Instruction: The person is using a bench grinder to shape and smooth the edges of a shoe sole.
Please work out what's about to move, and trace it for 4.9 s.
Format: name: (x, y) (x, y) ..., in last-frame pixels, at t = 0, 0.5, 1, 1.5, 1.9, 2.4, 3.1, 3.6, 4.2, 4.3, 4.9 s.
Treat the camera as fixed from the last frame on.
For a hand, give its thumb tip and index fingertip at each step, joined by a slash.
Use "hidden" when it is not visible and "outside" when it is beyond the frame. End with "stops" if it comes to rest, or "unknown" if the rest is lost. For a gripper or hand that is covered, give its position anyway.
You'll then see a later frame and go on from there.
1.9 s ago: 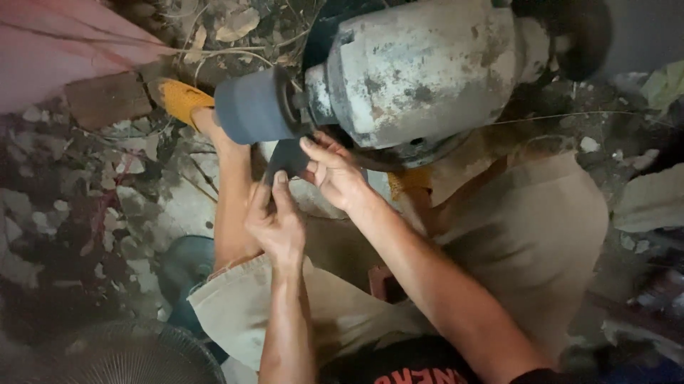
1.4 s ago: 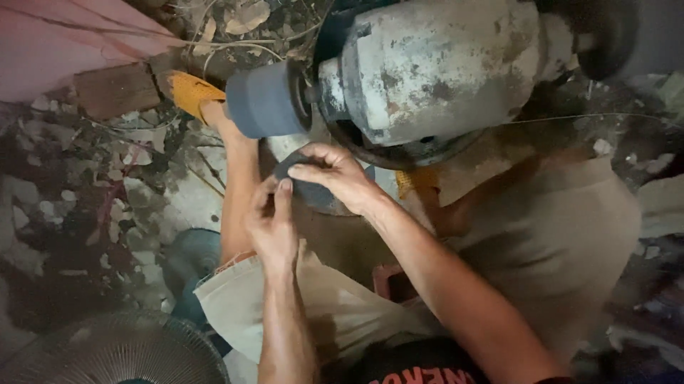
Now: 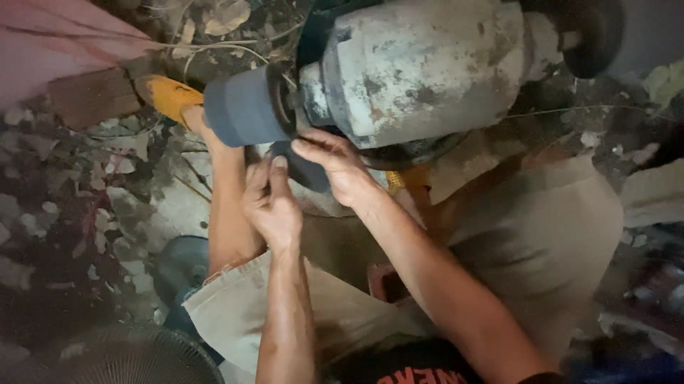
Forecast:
dark leaf-shaped sole piece: (299, 166) (294, 168) (301, 164) (261, 177) (304, 142) (294, 151) (270, 167) (258, 179) (268, 184) (270, 202) (301, 149)
left hand: (281, 162)/(281, 153) (275, 165)/(273, 158) (282, 158)/(284, 150) (247, 197)/(250, 199) (286, 147)/(295, 148) (284, 161)/(289, 158) (270, 187)/(270, 182) (255, 203)/(253, 196) (280, 214)/(275, 211) (288, 224)/(279, 221) (281, 156)/(289, 168)
right hand: (297, 143)/(298, 135) (293, 150)/(293, 139) (303, 142)/(303, 133) (288, 180)/(288, 161) (317, 141)/(323, 141) (308, 145)/(309, 142) (290, 150)/(292, 146) (274, 160)/(273, 155) (278, 155)/(275, 152) (267, 175)/(266, 169) (315, 149)/(319, 145)

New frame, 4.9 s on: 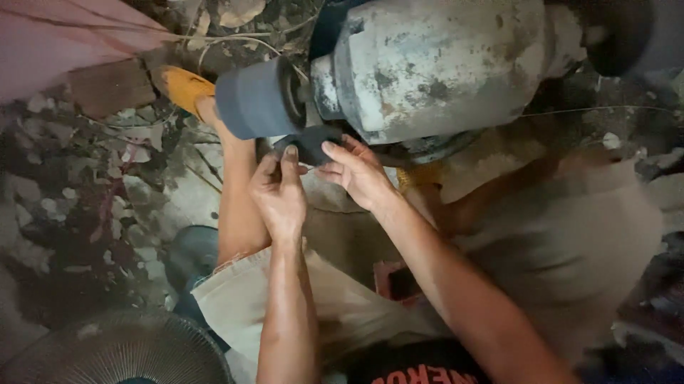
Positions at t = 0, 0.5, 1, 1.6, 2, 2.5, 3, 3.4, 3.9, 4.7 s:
dark leaf-shaped sole piece: (309, 145) (314, 136) (292, 152) (272, 178) (298, 179) (323, 150) (310, 160) (314, 192) (334, 174) (334, 174)
dark leaf-shaped sole piece: (363, 180) (363, 180) (363, 180) (363, 180) (363, 180) (363, 180) (363, 180) (363, 180) (300, 182) hidden
left hand: (289, 151)/(297, 163) (291, 142)/(302, 149) (277, 168)/(288, 173) (270, 210)/(272, 214) (285, 176)/(283, 176) (300, 139)/(309, 152) (285, 152)/(290, 152) (296, 186)/(295, 184) (291, 190)/(280, 183) (275, 294)/(278, 280)
right hand: (324, 145)/(327, 141) (331, 129)/(327, 131) (310, 136)/(310, 129) (286, 157)/(288, 149) (289, 164)/(288, 151) (323, 127)/(322, 127) (309, 132)/(306, 125) (347, 186)/(349, 180) (362, 171)/(364, 168) (314, 248)/(310, 212)

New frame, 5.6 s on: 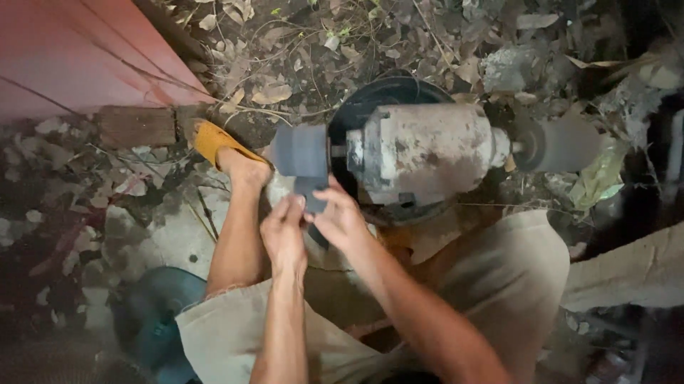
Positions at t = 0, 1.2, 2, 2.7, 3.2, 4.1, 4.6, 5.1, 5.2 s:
dark leaf-shaped sole piece: (311, 192) (310, 180) (311, 173) (299, 174) (298, 184) (274, 315) (289, 183) (274, 188) (279, 197)
left hand: (302, 201)/(305, 200) (308, 190)/(311, 191) (299, 192)/(296, 186) (301, 189)/(302, 186) (303, 191)/(304, 188) (287, 234)/(273, 222) (311, 189)/(312, 193) (312, 208)/(317, 221) (312, 216)/(316, 215)
right hand: (313, 197)/(316, 178) (321, 192)/(322, 172) (309, 200)/(313, 181) (311, 199)/(315, 184) (314, 199)/(320, 191) (323, 241)/(313, 224) (324, 189)/(332, 190) (315, 196)/(314, 174) (316, 202)/(316, 177)

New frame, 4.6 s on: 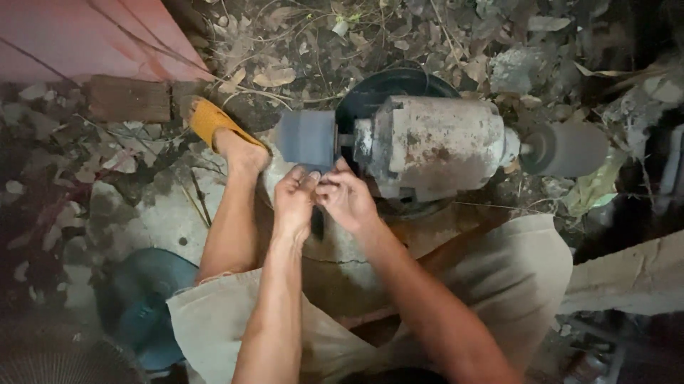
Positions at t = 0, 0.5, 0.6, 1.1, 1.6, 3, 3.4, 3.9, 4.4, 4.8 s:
dark leaf-shaped sole piece: (320, 171) (315, 175) (319, 181) (314, 182) (318, 183) (325, 212) (339, 186) (331, 190) (313, 198) (331, 188)
left hand: (314, 176)/(315, 180) (316, 196)/(321, 210) (315, 204)/(320, 203) (307, 215)/(313, 209) (313, 201)/(314, 204) (314, 201)/(320, 209) (329, 171)/(331, 182) (324, 178)/(327, 185) (308, 194)/(313, 191) (325, 172)/(327, 175)
right hand: (328, 177)/(337, 179) (320, 183)/(320, 160) (321, 190)/(322, 164) (312, 201)/(312, 164) (317, 193)/(318, 161) (325, 192)/(325, 189) (335, 167)/(334, 171) (330, 173)/(328, 173) (315, 182)/(315, 178) (329, 175)/(328, 165)

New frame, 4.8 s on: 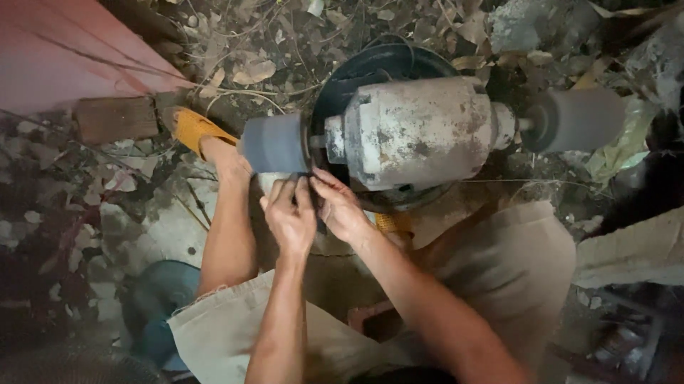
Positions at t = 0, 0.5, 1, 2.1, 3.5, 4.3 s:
dark leaf-shaped sole piece: (313, 194) (278, 213) (316, 179) (301, 183) (307, 182) (287, 193)
left hand: (300, 181)/(304, 183) (270, 219)/(263, 210) (297, 176)/(303, 188) (289, 193)/(297, 197) (293, 187)/(301, 190) (279, 208)/(289, 209)
right hand: (311, 179)/(310, 168) (305, 212)/(305, 198) (328, 177)/(332, 186) (320, 168)/(324, 171) (322, 170)/(323, 173) (304, 174)/(304, 173)

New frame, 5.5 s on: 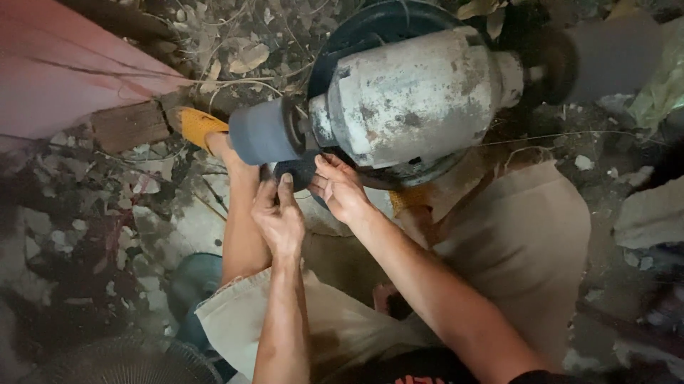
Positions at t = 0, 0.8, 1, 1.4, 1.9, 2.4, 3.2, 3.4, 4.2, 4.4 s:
dark leaf-shaped sole piece: (296, 173) (281, 215) (282, 200) (307, 172) (312, 168) (298, 172) (284, 187) (280, 194) (309, 162) (302, 168)
left hand: (283, 179)/(293, 184) (287, 225)/(284, 223) (277, 202)/(282, 206) (287, 174)/(296, 186) (293, 167)/(301, 178) (287, 183)/(297, 189) (283, 211)/(289, 214) (278, 220)/(284, 223) (295, 171)/(306, 177) (293, 182)/(304, 186)
right hand: (315, 155)/(315, 158) (274, 199)/(270, 195) (289, 191)/(283, 174) (323, 169)/(325, 167) (323, 165)/(324, 163) (312, 162)/(313, 157) (294, 168)/(301, 162) (283, 174)/(290, 166) (320, 154)/(318, 158) (313, 156)/(312, 157)

